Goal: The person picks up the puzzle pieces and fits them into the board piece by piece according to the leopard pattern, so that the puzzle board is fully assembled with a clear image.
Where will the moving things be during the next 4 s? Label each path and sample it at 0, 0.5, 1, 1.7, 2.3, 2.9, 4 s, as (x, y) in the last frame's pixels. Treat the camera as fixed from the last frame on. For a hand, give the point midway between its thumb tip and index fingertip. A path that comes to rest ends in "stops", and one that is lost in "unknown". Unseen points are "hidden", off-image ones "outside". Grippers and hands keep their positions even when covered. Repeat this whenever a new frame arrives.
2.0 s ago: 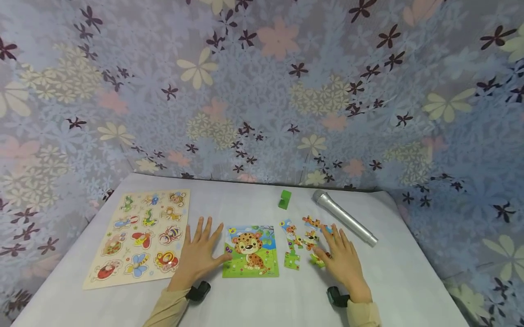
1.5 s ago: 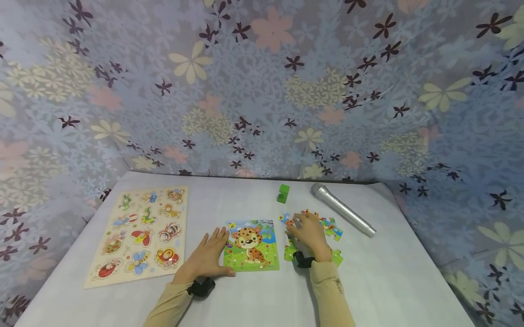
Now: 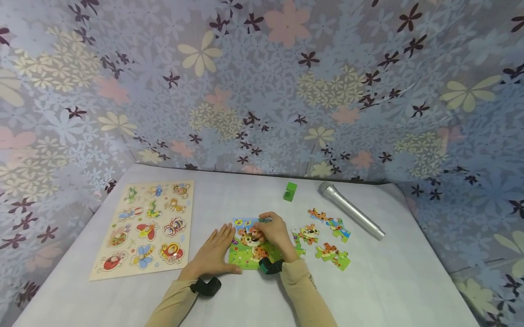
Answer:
blue corner puzzle piece with bee: (264, 221) (246, 222) (242, 224) stops
leopard forehead puzzle piece: (318, 214) (318, 214) (318, 214) (317, 214) (317, 217) (312, 217) (261, 222)
right hand: (264, 219) (253, 222) (252, 222) (325, 209) (326, 215) (316, 210) (263, 218)

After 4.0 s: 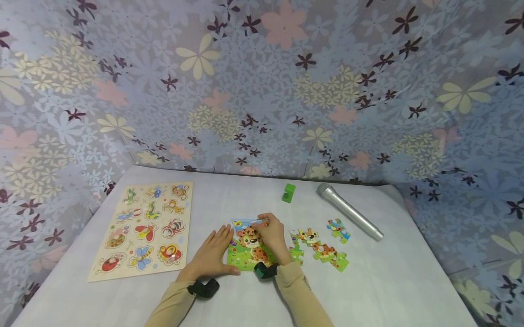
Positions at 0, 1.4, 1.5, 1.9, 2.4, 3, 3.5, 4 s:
blue corner puzzle piece with foliage: (335, 224) (335, 224) (335, 224) (338, 223) (332, 223) (310, 224) (292, 219) (270, 224)
right hand: (261, 220) (283, 212) (302, 210) (342, 217) (335, 219) (311, 219) (295, 213) (272, 221)

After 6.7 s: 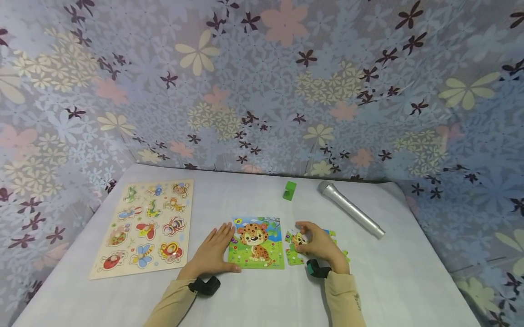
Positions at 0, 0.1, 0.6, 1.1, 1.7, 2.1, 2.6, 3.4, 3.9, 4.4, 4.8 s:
leopard face puzzle piece: (301, 239) (302, 238) (302, 228) (264, 232) (257, 235) (257, 235) (256, 235) stops
right hand: (302, 235) (302, 235) (309, 223) (274, 226) (265, 229) (264, 231) (263, 233) (263, 235) (265, 234) (306, 227) (303, 232)

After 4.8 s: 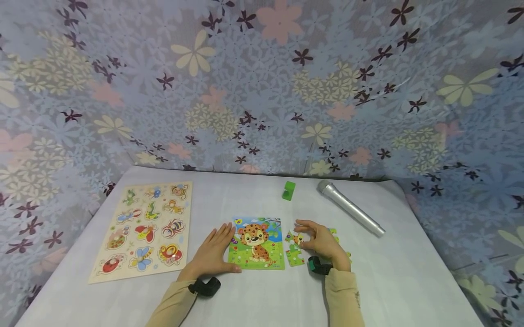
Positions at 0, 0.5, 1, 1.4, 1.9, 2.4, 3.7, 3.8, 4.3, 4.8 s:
leopard cheek and grass puzzle piece: (295, 238) (302, 228) (287, 226) (242, 227) (240, 234) (240, 237) stops
right hand: (303, 232) (307, 228) (295, 221) (257, 221) (249, 233) (250, 234) (315, 214) (330, 218) (338, 231) (342, 230)

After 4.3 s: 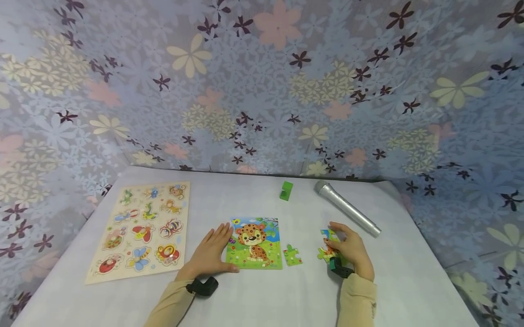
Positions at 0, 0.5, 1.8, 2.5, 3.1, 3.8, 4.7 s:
blue and green edge puzzle piece: (329, 234) (337, 234) (279, 230) (270, 233) (270, 234) (272, 239) (272, 239)
right hand: (333, 232) (337, 231) (285, 226) (271, 234) (271, 236) (285, 236) (302, 250)

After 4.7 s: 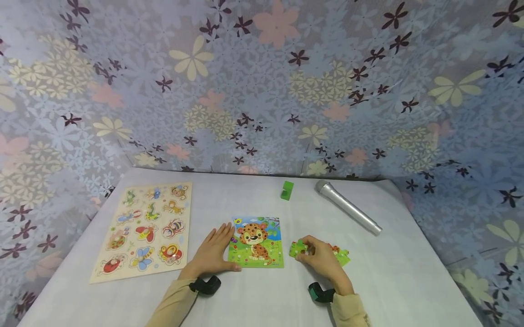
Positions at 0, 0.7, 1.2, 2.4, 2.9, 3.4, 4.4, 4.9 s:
green grass corner puzzle piece: (298, 249) (266, 245) (242, 250) (238, 257) stops
leopard body and grass puzzle piece: (335, 250) (335, 250) (335, 250) (335, 250) (335, 250) (318, 242) (305, 231) (296, 228)
right hand: (303, 248) (274, 243) (253, 246) (263, 238) (339, 236) (326, 237) (313, 229) (307, 227)

